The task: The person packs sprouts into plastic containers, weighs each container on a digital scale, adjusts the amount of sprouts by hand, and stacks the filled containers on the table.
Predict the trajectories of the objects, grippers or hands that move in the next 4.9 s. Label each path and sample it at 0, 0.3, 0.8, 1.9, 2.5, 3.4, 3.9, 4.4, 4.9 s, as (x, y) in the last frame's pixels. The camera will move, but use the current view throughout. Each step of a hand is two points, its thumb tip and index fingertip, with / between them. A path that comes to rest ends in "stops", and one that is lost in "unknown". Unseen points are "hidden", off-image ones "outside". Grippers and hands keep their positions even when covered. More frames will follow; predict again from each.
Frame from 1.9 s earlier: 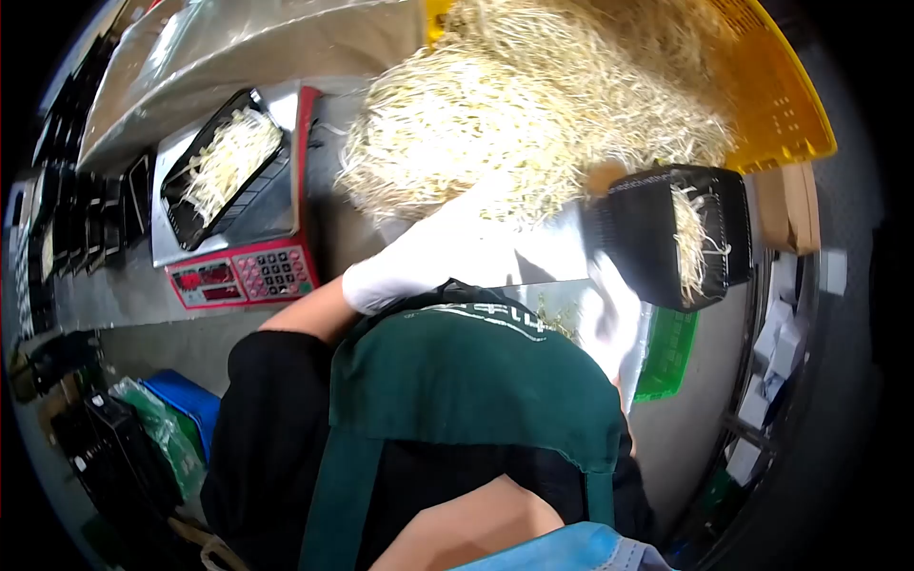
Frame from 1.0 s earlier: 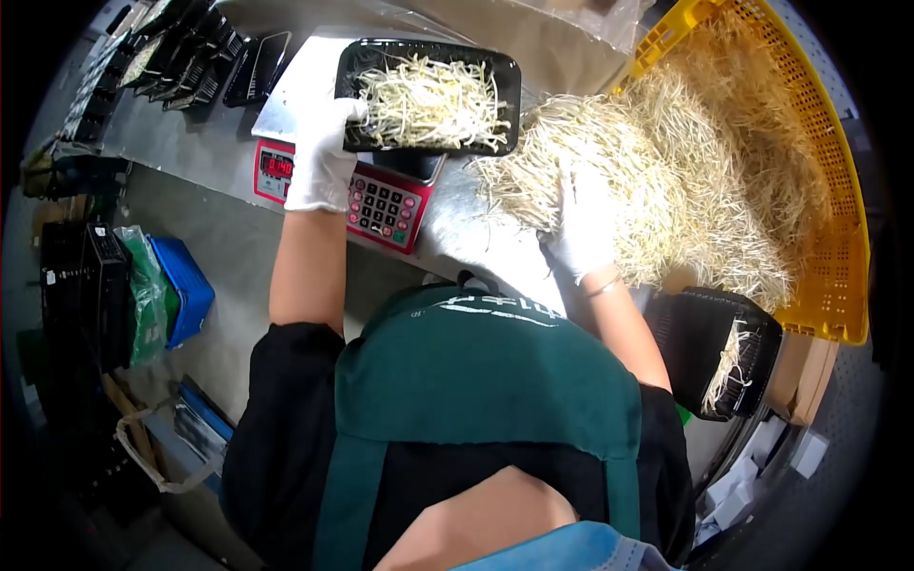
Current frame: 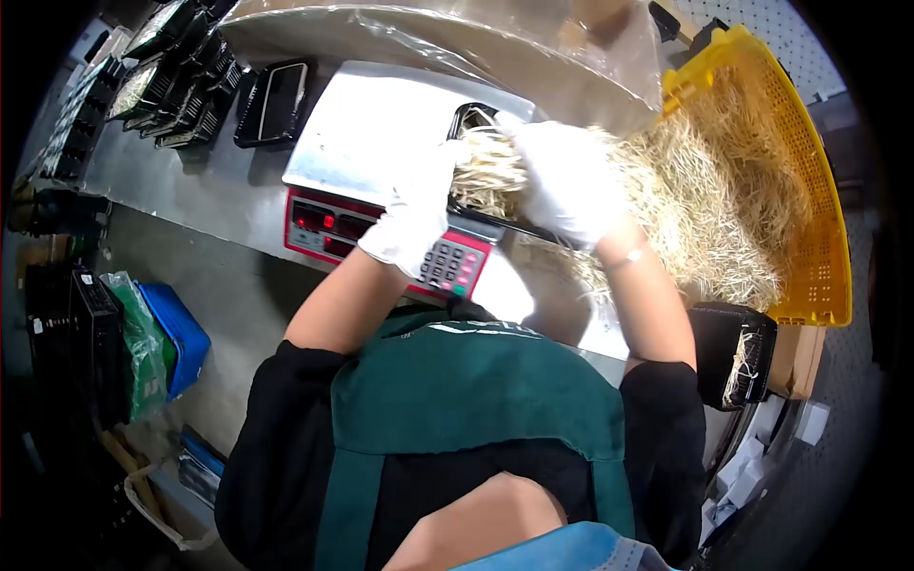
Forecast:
black plastic tray of sprouts: (500, 171) (467, 198) (498, 178) (486, 175) (459, 171) (483, 179) (483, 179) (471, 174) (453, 157)
handful of bean sprouts: (493, 161) (502, 170) (516, 184) (526, 192) (517, 189) (504, 185) (504, 185) hidden hidden
left hand: (461, 146)/(465, 133) (460, 123)/(452, 72) (471, 172)/(485, 110) (493, 206)/(496, 116) (495, 194)/(496, 89) (471, 186)/(469, 87) (272, 148)/(270, 123) (481, 193)/(484, 127) (597, 263)/(641, 204)
right hand: (530, 177)/(515, 128) (454, 182)/(443, 126) (538, 199)/(535, 130) (644, 170)/(632, 141) (461, 182)/(478, 141) (623, 140)/(623, 128) (516, 274)/(514, 239) (481, 155)/(489, 120) (653, 218)/(690, 184)

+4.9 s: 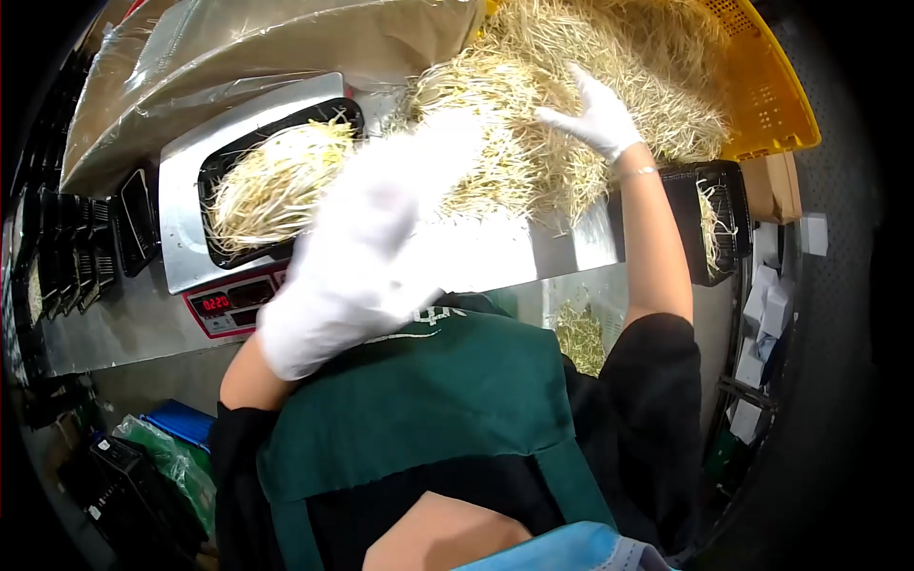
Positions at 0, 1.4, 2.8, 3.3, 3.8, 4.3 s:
black plastic tray of sprouts: (278, 181) (278, 181) (307, 175) stops
handful of bean sprouts: hidden (583, 128) (272, 173) (240, 204) hidden hidden
right hand: (529, 117)/(561, 57) (599, 128)/(594, 97) (384, 120)/(333, 83) (477, 196)/(462, 150) (507, 168)/(498, 120) (716, 206)/(730, 185)

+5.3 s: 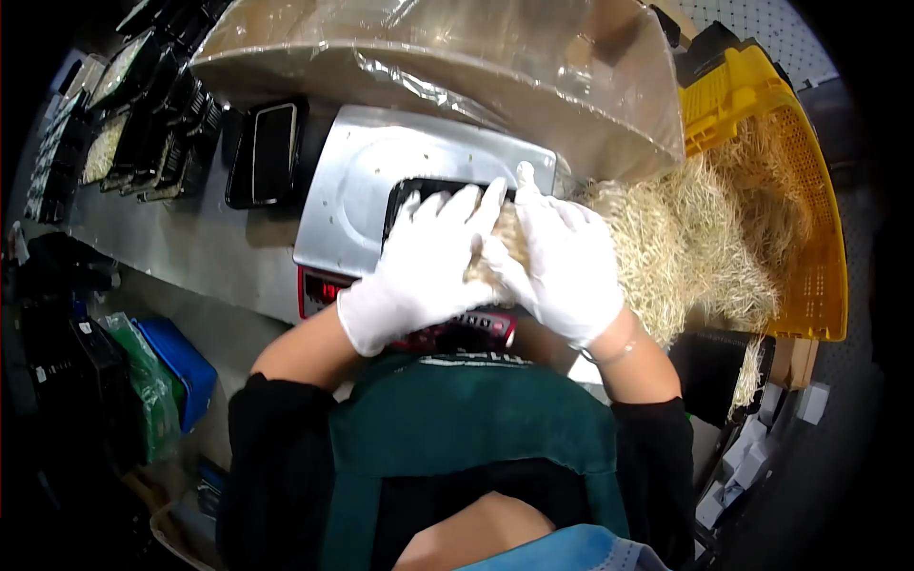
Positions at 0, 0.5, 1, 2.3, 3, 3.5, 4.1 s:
black plastic tray of sprouts: (488, 243) (482, 251) (477, 240) (451, 225) (449, 225) (142, 160) hidden
clear plastic lid: hidden hidden (674, 90) (446, 227) (442, 235) (131, 170) hidden
left hand: (499, 285)/(500, 184) (505, 282)/(488, 175) (484, 331)/(454, 174) (411, 156)/(412, 131) (302, 163)/(311, 137) (126, 201)/(137, 183) (125, 203)/(121, 183)
right hand: (492, 235)/(526, 165) (539, 87)/(524, 70) (679, 62)/(677, 46) (499, 194)/(515, 141) (503, 239)/(521, 210) (523, 298)/(524, 255) (729, 380)/(734, 385)

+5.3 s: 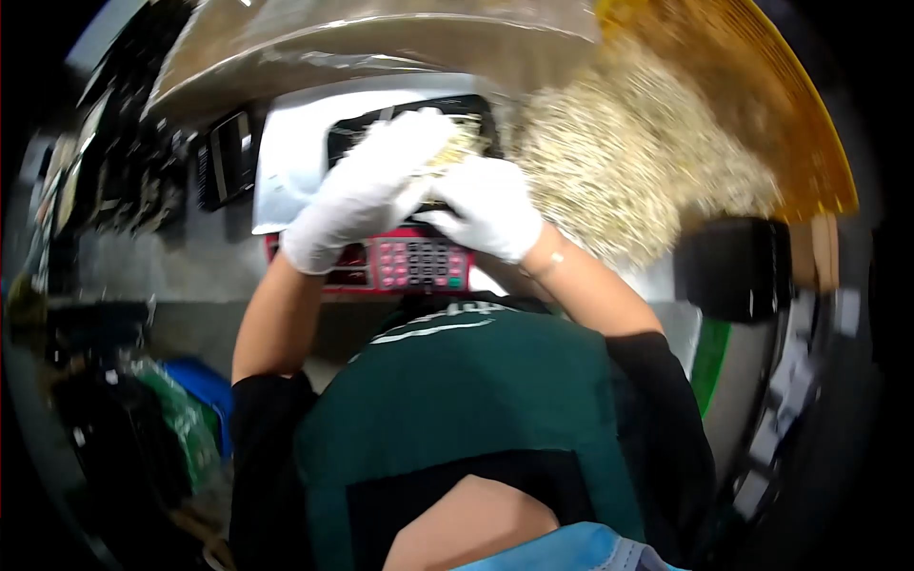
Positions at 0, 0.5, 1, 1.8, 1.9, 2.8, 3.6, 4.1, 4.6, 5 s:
black plastic tray of sprouts: (417, 154) (433, 141) (412, 147) (412, 147) (412, 147) (425, 148) (415, 148) (406, 155) stops
handful of bean sprouts: hidden hidden (643, 197) (649, 151) (621, 134) (430, 144) hidden hidden hidden hidden
left hand: (429, 184)/(436, 130) (453, 163)/(457, 106) (604, 245)/(622, 179) (510, 201)/(531, 158) (366, 164)/(351, 126) (417, 176)/(406, 96) (415, 135)/(403, 110) (422, 159)/(404, 89) (424, 161)/(402, 99) (408, 154)/(389, 92)
right hand: (430, 218)/(429, 197) (640, 186)/(665, 153) (638, 212)/(665, 153) (662, 160)/(678, 114) (639, 151)/(653, 96) (469, 159)/(438, 100) (397, 165)/(395, 137) (429, 190)/(415, 126) (491, 151)/(454, 101) (557, 87)/(524, 43)

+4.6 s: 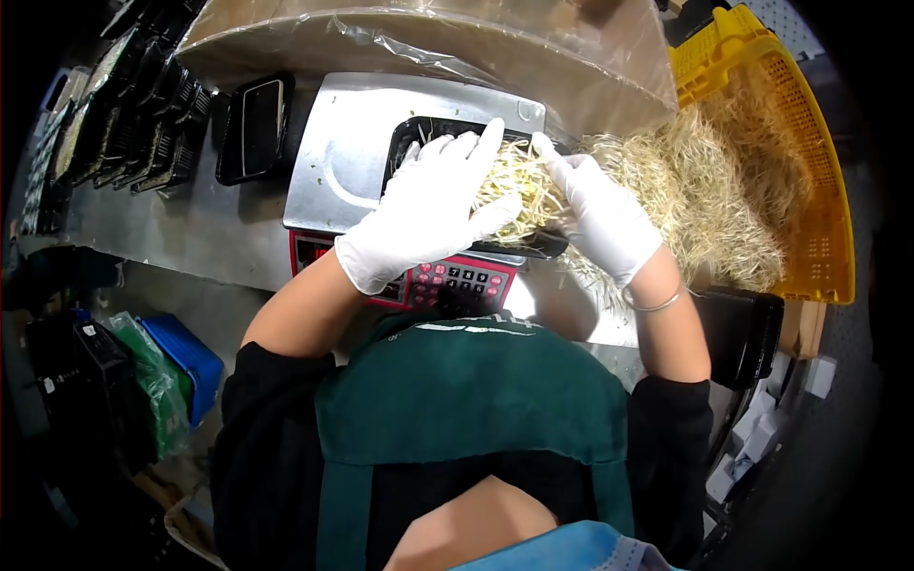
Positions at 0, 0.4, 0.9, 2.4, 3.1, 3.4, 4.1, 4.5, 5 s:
left hand: (506, 206)/(494, 129) (498, 200)/(491, 125) (502, 224)/(506, 115) (504, 224)/(494, 129) (448, 189)/(438, 117) (360, 137)/(356, 91) (465, 230)/(447, 126) (493, 213)/(505, 139) (500, 209)/(491, 141)
right hand: (566, 207)/(546, 148) (657, 179)/(645, 127) (474, 215)/(473, 163) (547, 236)/(536, 134) (782, 330)/(788, 324) (637, 274)/(677, 197) (556, 234)/(577, 136) (468, 196)/(488, 151) (654, 227)/(672, 184)

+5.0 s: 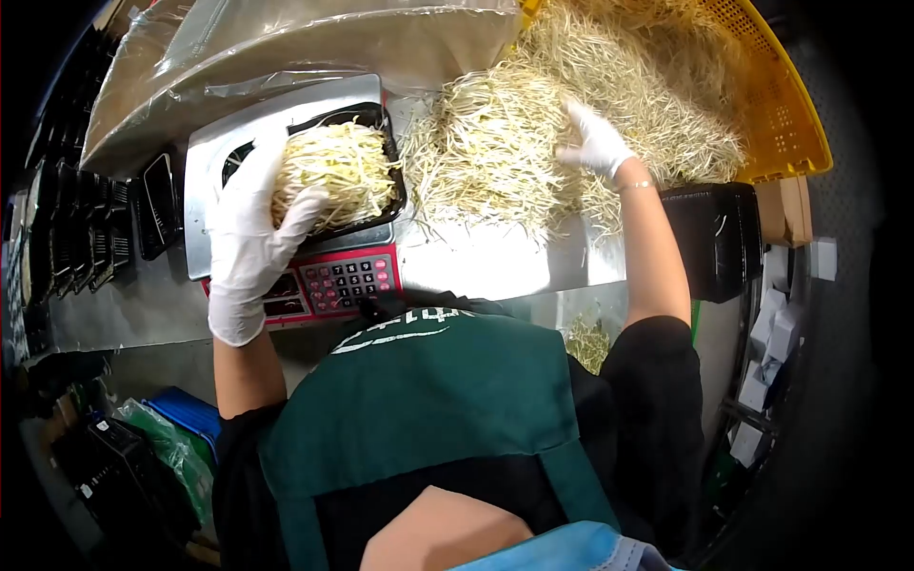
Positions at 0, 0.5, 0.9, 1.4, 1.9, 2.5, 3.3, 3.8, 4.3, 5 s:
black plastic tray of sprouts: (317, 174) (310, 181) (310, 181) (310, 181) (310, 181) (309, 181) (300, 195) (258, 219) (273, 211) (280, 200)
handful of bean sprouts: hidden hidden (551, 137) (594, 145) (495, 86) (384, 150) (360, 159) (332, 172) hidden hidden
left hand: (314, 198)/(283, 141) (521, 219)/(519, 157) (551, 164)/(535, 89) (544, 173)/(537, 106) (325, 336)/(342, 283) (345, 207)/(309, 102) (334, 215)/(297, 120) (160, 260)/(125, 232) (321, 225)/(282, 145) (321, 226)/(280, 138)
right hand: (554, 148)/(562, 95) (570, 161)/(557, 98) (576, 150)/(556, 98) (626, 150)/(617, 102) (487, 118)/(473, 49) (376, 137)/(332, 83) (733, 221)/(742, 210) (433, 212)/(421, 181) (292, 205)/(279, 145) (476, 121)/(471, 101)

